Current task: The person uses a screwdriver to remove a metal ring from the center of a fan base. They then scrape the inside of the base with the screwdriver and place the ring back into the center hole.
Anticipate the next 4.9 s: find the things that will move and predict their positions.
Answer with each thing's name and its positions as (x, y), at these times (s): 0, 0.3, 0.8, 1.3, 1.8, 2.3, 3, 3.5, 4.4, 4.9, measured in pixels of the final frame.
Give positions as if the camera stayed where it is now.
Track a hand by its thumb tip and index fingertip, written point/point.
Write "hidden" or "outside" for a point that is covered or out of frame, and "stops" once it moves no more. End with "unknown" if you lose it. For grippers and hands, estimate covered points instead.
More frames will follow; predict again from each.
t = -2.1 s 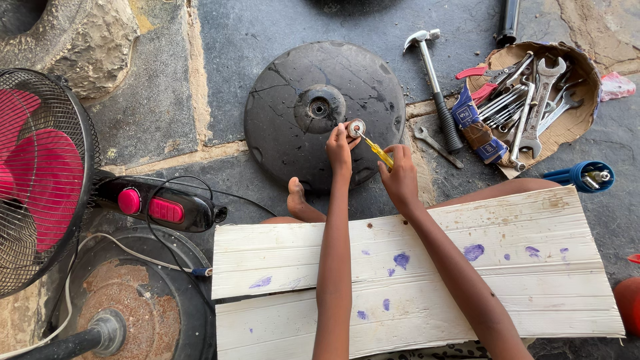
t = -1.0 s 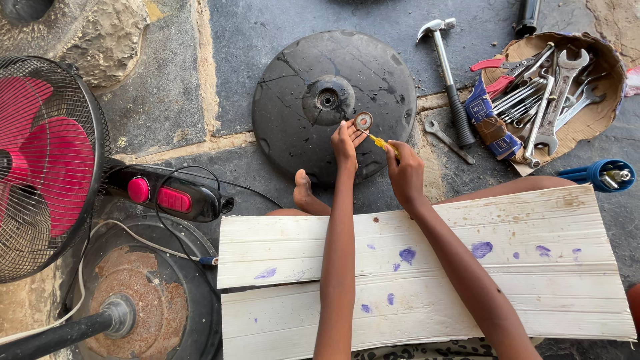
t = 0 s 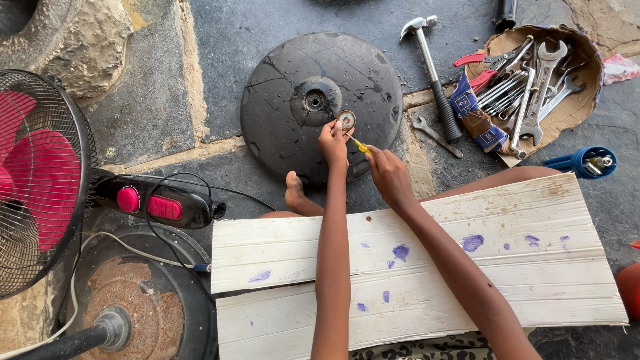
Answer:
right hand: (369, 155)/(371, 146) (372, 152)/(374, 144) (376, 150)/(378, 143) (372, 149)/(376, 142) (368, 155)/(373, 144) (365, 155)/(368, 138) (365, 155)/(366, 134) (365, 158)/(366, 139) stops

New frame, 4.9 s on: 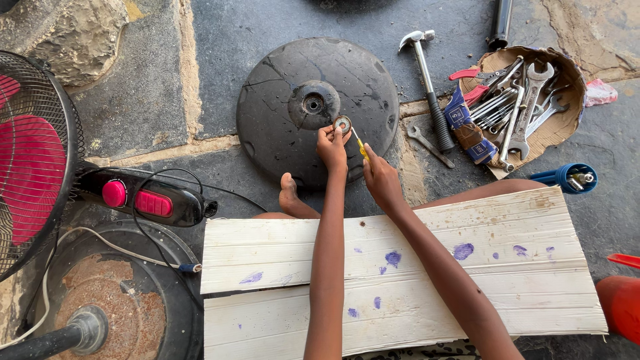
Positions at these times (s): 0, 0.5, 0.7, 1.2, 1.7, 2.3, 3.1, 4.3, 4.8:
yellow-handled screwdriver: (363, 151) (385, 136) (377, 142) (369, 144) (362, 143) (362, 146) (361, 149) (378, 142) (395, 141)
round metal washer ring: (343, 125) (347, 125) (346, 127) (347, 128) (345, 122) (342, 120) (346, 125) (377, 121) (377, 121)
left hand: (337, 128)/(337, 127) (342, 129)/(340, 129) (342, 128)/(340, 128) (340, 129)/(340, 126) (332, 123)/(339, 123) (318, 123)/(327, 119) (327, 120)/(337, 117) (345, 122)/(350, 122) (364, 128)/(362, 118)
right hand: (365, 162)/(368, 145) (379, 152)/(384, 136) (373, 153)/(377, 138) (369, 156)/(372, 142) (366, 159)/(370, 145) (366, 158)/(372, 148) (365, 158)/(371, 149) (381, 151)/(387, 147) (388, 150)/(393, 156)

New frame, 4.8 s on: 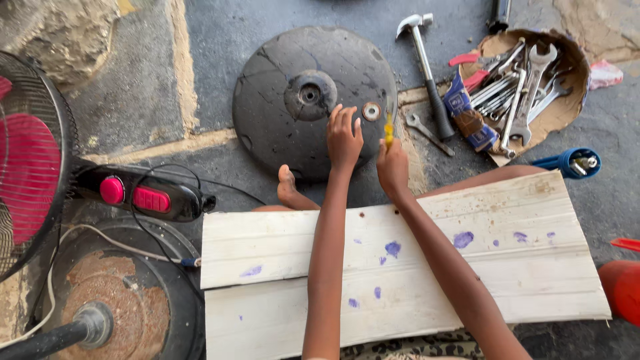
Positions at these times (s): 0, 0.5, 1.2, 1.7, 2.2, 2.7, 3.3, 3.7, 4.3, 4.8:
yellow-handled screwdriver: (389, 130) (387, 126) (408, 123) (407, 117) (389, 123) (350, 135) (386, 164) (388, 168) (373, 129) (368, 131)
round metal washer ring: (371, 111) (371, 111) (374, 110) (376, 109) (333, 107) (330, 116) (329, 117) (331, 120) (336, 121) (340, 122)
left hand: (358, 119)/(355, 108) (371, 124)/(366, 114) (377, 120)/(375, 90) (381, 118)/(368, 84) (314, 100)/(327, 102) (283, 109)/(329, 76) (280, 116)/(325, 83) (281, 123)/(320, 89) unknown
right hand: (382, 140)/(388, 145) (381, 140)/(386, 143) (398, 134)/(400, 144) (398, 128)/(403, 135) (381, 134)/(387, 142) (354, 145)/(363, 142) (369, 150)/(374, 145) (376, 151)/(381, 147) (373, 143)/(382, 129) (373, 143)/(380, 131)

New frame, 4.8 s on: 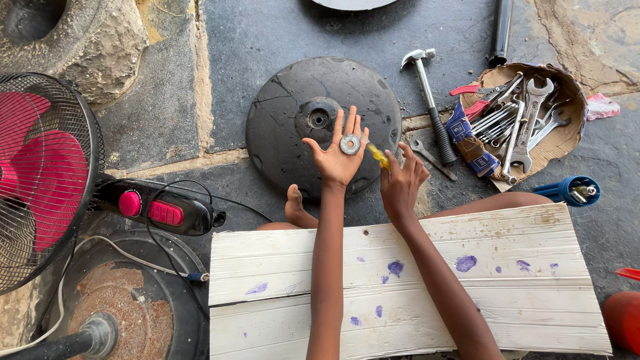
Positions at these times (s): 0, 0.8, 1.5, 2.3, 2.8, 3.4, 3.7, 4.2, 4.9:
yellow-handled screwdriver: (377, 154) (383, 153) (396, 152) (396, 152) (393, 151) (371, 157) (338, 125) (315, 129) (314, 121)
round metal washer ring: (350, 144) (353, 143) (357, 143) (359, 144) (337, 150) (314, 150) stops
left hand: (298, 139)/(342, 109) (299, 138)/(342, 108) (301, 138)/(345, 107) (303, 136)/(347, 107) (304, 137)/(330, 122) (306, 143)/(304, 138) stops
right hand: (381, 166)/(388, 154) (391, 161)/(398, 145) (396, 160)/(407, 141) (399, 161)/(411, 139) (393, 166)/(398, 155) (376, 167)/(380, 158) (347, 138)/(347, 128) (324, 133)/(323, 126) (328, 125)/(326, 120)

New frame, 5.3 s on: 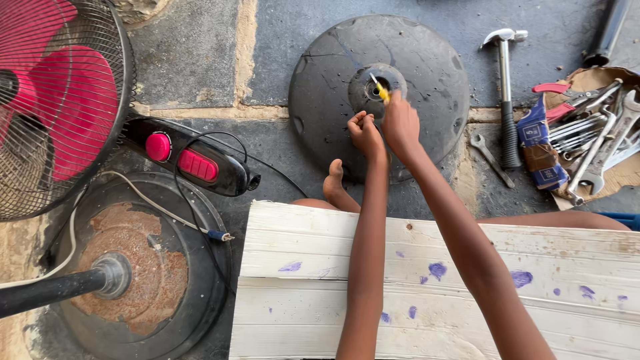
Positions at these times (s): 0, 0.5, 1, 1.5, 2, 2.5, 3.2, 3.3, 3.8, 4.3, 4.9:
yellow-handled screwdriver: (383, 93) (410, 92) (418, 98) (437, 124) (419, 123) (427, 136) (436, 124) (432, 135) (435, 123) (427, 132) (424, 134)
round metal washer ring: (375, 126) (377, 125) (373, 125) (374, 125) (379, 164) (367, 166) stops
left hand: (367, 116)/(365, 112) (369, 116)/(366, 112) (364, 119)/(365, 116) (363, 115)/(368, 108) (372, 154)/(383, 149) (353, 155)/(363, 149) (357, 155)/(365, 150) stops
right hand: (390, 104)/(393, 99) (417, 113)/(426, 105) (417, 115)/(426, 118) (429, 142)/(439, 151) (422, 144)/(430, 156) (423, 151)/(434, 163) (431, 145)/(441, 158) (432, 146)/(444, 156) (430, 146)/(441, 157) (425, 150)/(436, 162) (423, 151)/(435, 163)

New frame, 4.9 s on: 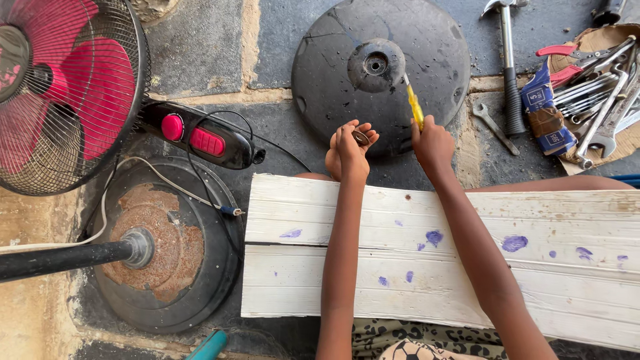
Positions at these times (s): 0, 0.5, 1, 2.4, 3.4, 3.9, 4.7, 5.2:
yellow-handled screwdriver: (414, 104) (420, 105) (416, 107) (422, 104) (428, 100) (418, 101) (426, 95) (436, 90)
round metal washer ring: (361, 137) (360, 136) (360, 140) (344, 134) stops
left hand: (350, 127)/(359, 121) (348, 128)/(357, 120) (352, 130)/(358, 120) (322, 118)/(339, 110) (328, 116)/(345, 110) (329, 115)/(346, 109) (329, 116)/(344, 112) (334, 116)/(346, 112)
right hand: (413, 122)/(426, 133) (415, 122)/(428, 133) (416, 122)/(428, 133) (417, 122)/(429, 134) (425, 113)/(436, 125) (422, 115)/(433, 125) (427, 112)/(438, 120) (436, 109)/(448, 118)

